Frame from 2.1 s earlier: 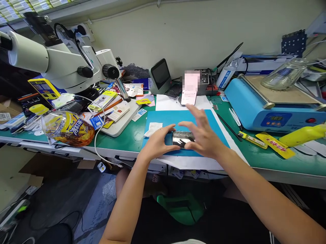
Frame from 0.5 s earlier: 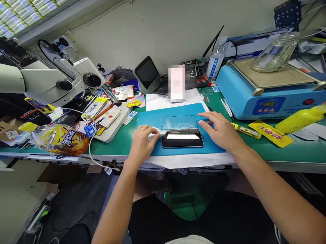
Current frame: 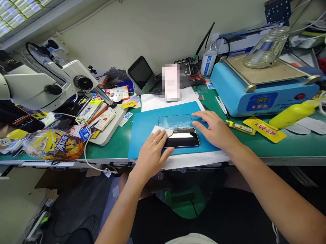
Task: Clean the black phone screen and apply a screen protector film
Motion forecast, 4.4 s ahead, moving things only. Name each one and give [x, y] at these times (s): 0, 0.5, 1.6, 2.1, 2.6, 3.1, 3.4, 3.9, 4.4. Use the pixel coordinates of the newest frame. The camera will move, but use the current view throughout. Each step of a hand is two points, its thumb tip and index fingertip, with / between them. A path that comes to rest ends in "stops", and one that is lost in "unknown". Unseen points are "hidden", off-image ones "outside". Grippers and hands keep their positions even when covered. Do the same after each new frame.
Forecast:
white cleaning wipe: [162, 132] [170, 133] [176, 142] [180, 141] [188, 144] [185, 139] [163, 140] [159, 144] [182, 132]
left hand: [173, 146]/[171, 133] [191, 150]/[181, 131] [203, 163]/[185, 139] [212, 160]/[187, 137] [221, 171]/[197, 142] [217, 163]/[193, 136] [183, 152]/[169, 134] [178, 159]/[166, 140] [216, 150]/[189, 129]

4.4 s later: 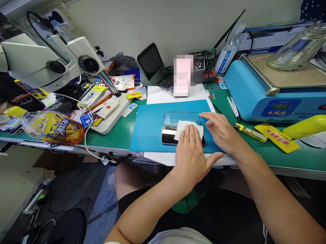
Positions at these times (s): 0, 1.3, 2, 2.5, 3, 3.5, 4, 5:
white cleaning wipe: [189, 131] [184, 138] [194, 132] [196, 135] [190, 143] [192, 136] [195, 131] [193, 134]
left hand: [224, 153]/[196, 128] [217, 163]/[191, 136] [226, 160]/[203, 131] [230, 166]/[206, 135] [220, 179]/[198, 144] [222, 166]/[201, 136] [225, 154]/[204, 128] [224, 155]/[202, 131]

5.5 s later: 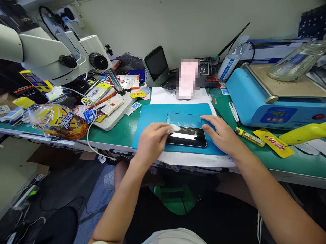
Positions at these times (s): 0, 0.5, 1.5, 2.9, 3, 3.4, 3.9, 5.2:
white cleaning wipe: [173, 129] [157, 131] [155, 132] stops
clear screen protector film: [184, 121] [183, 120] [183, 130] [185, 136] stops
left hand: [167, 129]/[173, 128] [158, 129]/[162, 123] [160, 125]/[163, 121] [172, 144]/[171, 126] stops
right hand: [203, 125]/[198, 117] [175, 124]/[175, 111] [182, 123]/[177, 124] [195, 145]/[190, 131] [195, 144]/[190, 131] [195, 144]/[190, 131] [204, 130]/[196, 125] [204, 131]/[195, 127]

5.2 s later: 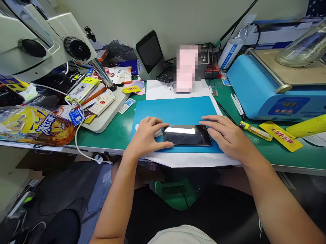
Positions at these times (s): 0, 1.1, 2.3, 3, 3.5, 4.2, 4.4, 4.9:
white cleaning wipe: [154, 131] [152, 129] [153, 130] [153, 129] [153, 129] [153, 130] [152, 130] [158, 122]
left hand: [173, 143]/[171, 125] [148, 127]/[151, 124] [149, 129]/[153, 127] [149, 129]/[152, 126] [148, 128]/[152, 126] [147, 128]/[153, 126] [146, 126]/[151, 126] [154, 125]/[158, 121]

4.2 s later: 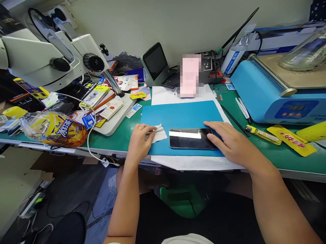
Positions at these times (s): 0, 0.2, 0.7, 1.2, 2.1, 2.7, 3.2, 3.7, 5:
white cleaning wipe: [158, 134] [158, 134] [164, 126] [174, 133] [178, 138] [181, 138] [180, 141] [183, 146] [189, 150]
left hand: [153, 131]/[158, 130] [152, 130]/[156, 130] [160, 129]/[164, 125] [180, 147]/[183, 136] [183, 143]/[182, 133] [188, 144]/[186, 134] [187, 148]/[186, 138] [186, 154]/[187, 142] [188, 156]/[192, 143]

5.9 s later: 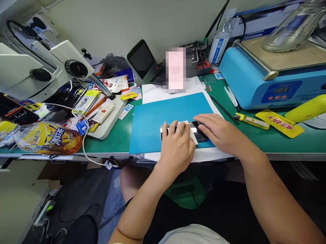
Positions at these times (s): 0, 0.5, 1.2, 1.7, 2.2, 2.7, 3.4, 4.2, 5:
white cleaning wipe: [189, 134] [190, 137] [191, 141] [196, 143] [201, 139] [204, 134] [204, 137] [193, 147] [181, 135]
left hand: [188, 136]/[190, 125] [190, 142]/[192, 130] [191, 145]/[192, 132] [196, 151]/[197, 135] [201, 144]/[200, 130] [205, 137]/[203, 126] [205, 144]/[203, 129] [195, 157]/[196, 140] [190, 146]/[184, 129]
right hand: [199, 126]/[190, 120] [204, 126]/[190, 119] [203, 126]/[191, 120] [205, 126]/[191, 119] [204, 125]/[191, 119] [205, 126]/[191, 119] [206, 125]/[193, 113] [206, 126]/[191, 115] [203, 125]/[192, 115]

